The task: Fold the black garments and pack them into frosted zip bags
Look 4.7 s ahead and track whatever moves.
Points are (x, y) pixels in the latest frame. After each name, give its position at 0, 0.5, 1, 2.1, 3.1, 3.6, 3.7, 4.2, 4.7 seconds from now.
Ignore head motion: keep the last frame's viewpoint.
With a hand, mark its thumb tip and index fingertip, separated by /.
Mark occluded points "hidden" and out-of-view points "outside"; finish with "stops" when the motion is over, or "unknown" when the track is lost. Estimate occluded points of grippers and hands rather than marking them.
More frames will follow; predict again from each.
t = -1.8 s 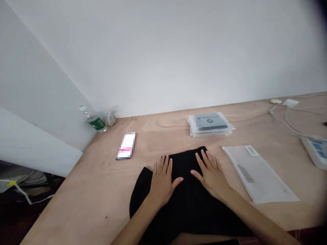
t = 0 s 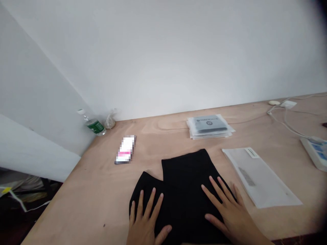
black balaclava garment: hidden hidden hidden hidden (184, 197) (184, 201) (184, 201) (174, 181) (181, 191)
frosted Rockbros zip bag: (209, 124) (209, 124) (205, 142) (188, 208) (188, 195) (189, 200) (188, 199) (255, 171) (253, 174)
left hand: (164, 223)/(162, 197) (190, 231)/(187, 195) (167, 198)/(166, 180) (165, 173)/(163, 184) (164, 191)/(164, 183) (182, 198)/(182, 192) (182, 194)/(181, 194) (167, 190)/(165, 183) (174, 199)/(176, 197)
right hand: (209, 214)/(203, 189) (211, 133)/(208, 135) (219, 141)/(214, 139) (190, 183)/(203, 188) (197, 191)/(192, 183) (195, 194)/(189, 184) (199, 182)/(194, 181) (275, 161)/(272, 168) (245, 169)/(249, 160)

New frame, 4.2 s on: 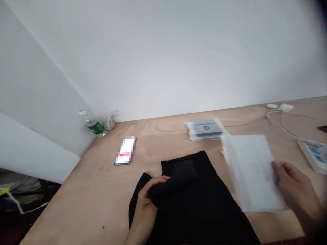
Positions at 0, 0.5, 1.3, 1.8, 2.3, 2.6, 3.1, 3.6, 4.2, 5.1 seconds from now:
black balaclava garment: (174, 182) (180, 192) (205, 198) (194, 204) (192, 207) (191, 209) (192, 194) (193, 193) (195, 194) (184, 201)
frosted Rockbros zip bag: (253, 173) (251, 176) (266, 179) stops
left hand: (167, 191)/(165, 184) (174, 199)/(176, 198) (197, 217)/(211, 200) (178, 195)/(163, 173) (166, 202)/(150, 175) (167, 199)/(154, 176) (170, 184)/(169, 165) (171, 182)/(169, 165) (177, 205)/(183, 197) (137, 201)/(135, 192)
right hand: (272, 163)/(269, 170) (243, 171)/(247, 162) (213, 188)/(194, 183) (206, 181)/(193, 183) (218, 195)/(218, 203) (219, 203)/(206, 179) (215, 187)/(205, 165) (218, 187)/(208, 163) (220, 185)/(218, 160) (224, 189)/(215, 171)

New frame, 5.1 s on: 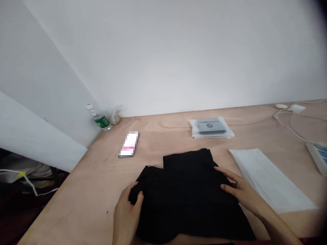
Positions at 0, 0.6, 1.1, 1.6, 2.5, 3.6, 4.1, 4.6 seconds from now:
black balaclava garment: (184, 194) (186, 197) (186, 198) (186, 198) (191, 193) (187, 190) stops
left hand: (139, 191)/(138, 183) (149, 185)/(152, 177) unknown
right hand: (223, 185)/(216, 168) (223, 182)/(220, 173) (248, 208)/(241, 210) (203, 196)/(203, 176) (215, 147)/(213, 148) (188, 166)/(192, 153) (195, 162)/(200, 150) (214, 132)/(212, 132)

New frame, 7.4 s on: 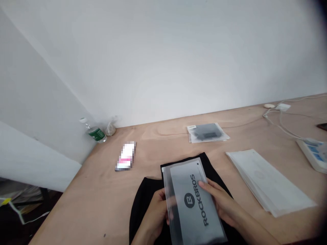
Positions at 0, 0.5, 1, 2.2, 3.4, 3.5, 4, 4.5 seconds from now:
black balaclava garment: (188, 203) (174, 180) (182, 190) (188, 209) (186, 210) (187, 211) (190, 203) (189, 205)
frosted Rockbros zip bag: (193, 202) (234, 191) (272, 181) stops
left hand: (182, 195)/(183, 198) (171, 187)/(170, 179) (179, 200)/(184, 197) (162, 195)/(156, 182) (133, 217)/(125, 210) (145, 202)/(145, 193) (165, 171)/(166, 169) (163, 169)/(163, 169)

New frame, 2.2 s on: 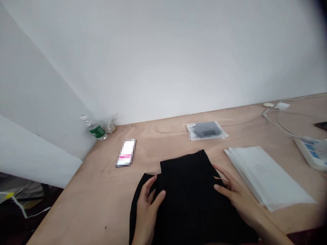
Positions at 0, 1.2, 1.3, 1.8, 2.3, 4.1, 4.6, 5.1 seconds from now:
left hand: (162, 189)/(155, 177) (134, 209)/(125, 203) (145, 195)/(145, 186) (164, 167)/(165, 165) (163, 165)/(163, 165) unknown
right hand: (216, 182)/(214, 165) (223, 184)/(217, 175) (222, 179)/(217, 168) (210, 156)/(208, 158) (207, 157)/(207, 152) (266, 222)/(267, 224) (243, 212)/(234, 198) (231, 199)/(227, 181)

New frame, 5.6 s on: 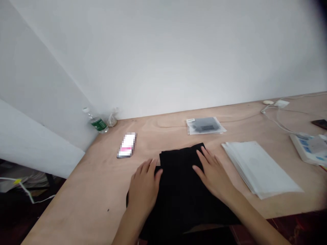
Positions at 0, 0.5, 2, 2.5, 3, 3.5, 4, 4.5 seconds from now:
frosted zip bag with black garment: (205, 125) (205, 125) (205, 125) (204, 124) (191, 179) (196, 193) (175, 177) (194, 165)
left hand: (159, 170)/(157, 160) (164, 151)/(162, 153) (185, 176)/(179, 157) (197, 204)/(194, 175) (166, 157)/(167, 149) (180, 158)/(179, 167) (153, 149)/(152, 156) (165, 164)/(167, 165)
right hand: (195, 165)/(197, 152) (192, 149)/(195, 141) (206, 131)/(207, 131) (207, 126)/(206, 127) unknown

